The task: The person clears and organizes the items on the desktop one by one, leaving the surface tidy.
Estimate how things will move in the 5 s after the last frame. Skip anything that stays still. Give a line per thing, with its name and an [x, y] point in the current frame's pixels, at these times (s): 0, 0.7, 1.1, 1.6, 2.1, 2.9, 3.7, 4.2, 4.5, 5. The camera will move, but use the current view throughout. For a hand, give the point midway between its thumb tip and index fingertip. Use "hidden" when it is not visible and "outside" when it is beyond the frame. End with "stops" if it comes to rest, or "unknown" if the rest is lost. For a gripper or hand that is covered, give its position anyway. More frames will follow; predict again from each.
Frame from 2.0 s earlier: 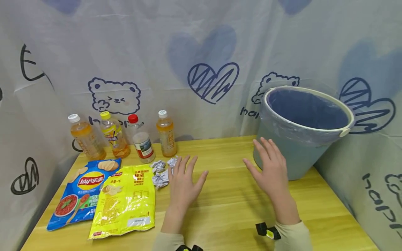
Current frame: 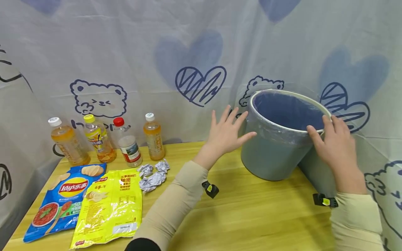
blue-gray trash bin with plastic liner: [282, 135] [283, 135] [281, 135] [273, 134] [263, 137] [242, 140] [237, 140] stops
right hand: [311, 121] [317, 124] [315, 123] [307, 122] [295, 125] [270, 130] unknown

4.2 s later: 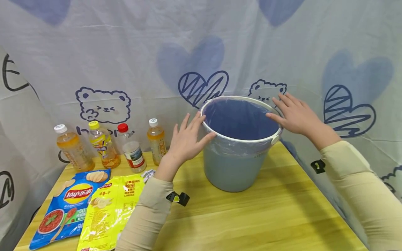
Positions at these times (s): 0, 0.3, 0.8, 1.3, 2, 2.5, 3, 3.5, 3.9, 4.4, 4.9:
right hand: [265, 108] [260, 106] [255, 108] unknown

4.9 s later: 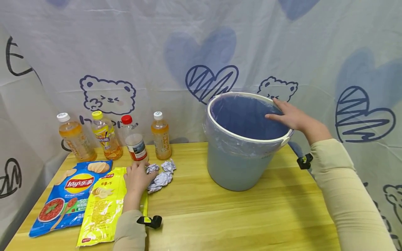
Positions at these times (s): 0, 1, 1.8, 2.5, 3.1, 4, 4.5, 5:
crumpled paper ball: [152, 168] [152, 158] [165, 152] [178, 152] [184, 137] [199, 112] [205, 101] [209, 94]
left hand: [155, 167] [155, 155] [166, 151] [176, 150] [180, 137] [195, 115] [201, 103] [205, 96]

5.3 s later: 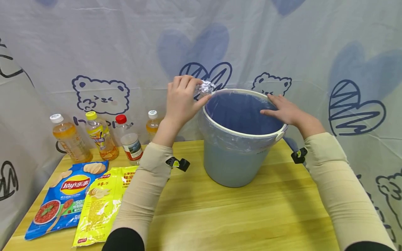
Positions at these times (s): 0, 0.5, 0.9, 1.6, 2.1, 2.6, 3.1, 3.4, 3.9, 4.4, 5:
crumpled paper ball: [207, 88] [221, 84] [229, 90] [231, 97] [230, 108] hidden hidden hidden hidden hidden hidden
left hand: [205, 92] [218, 88] [226, 93] [230, 99] [230, 99] [228, 96] [218, 94] [203, 98] [187, 112] [169, 129] [160, 147]

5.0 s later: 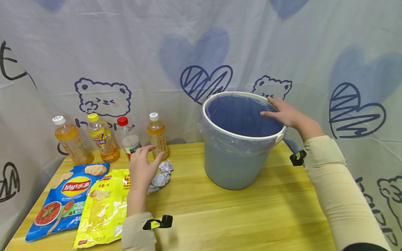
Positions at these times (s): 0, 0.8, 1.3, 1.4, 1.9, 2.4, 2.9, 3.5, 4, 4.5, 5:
crumpled paper ball: [153, 185] [153, 185] [153, 185] [153, 185] [151, 183] [145, 181] [145, 175] [154, 169] [164, 167] [180, 165] [184, 156]
left hand: [161, 149] [152, 170] [155, 176] [156, 177] [155, 180] [152, 177] [151, 170] [160, 164] [170, 162] [184, 161] [187, 154]

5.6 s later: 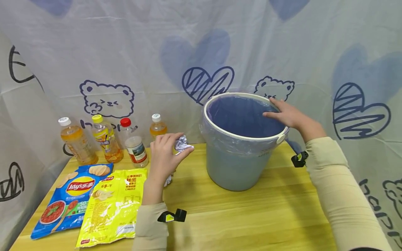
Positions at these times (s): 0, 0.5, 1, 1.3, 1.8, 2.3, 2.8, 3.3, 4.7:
crumpled paper ball: [182, 144] [189, 132] [194, 121] [198, 114] [205, 109] [214, 107] [223, 102] [228, 103] hidden
left hand: [188, 141] [194, 129] [200, 119] [202, 114] [209, 109] [219, 107] [227, 102] [232, 105] [231, 105]

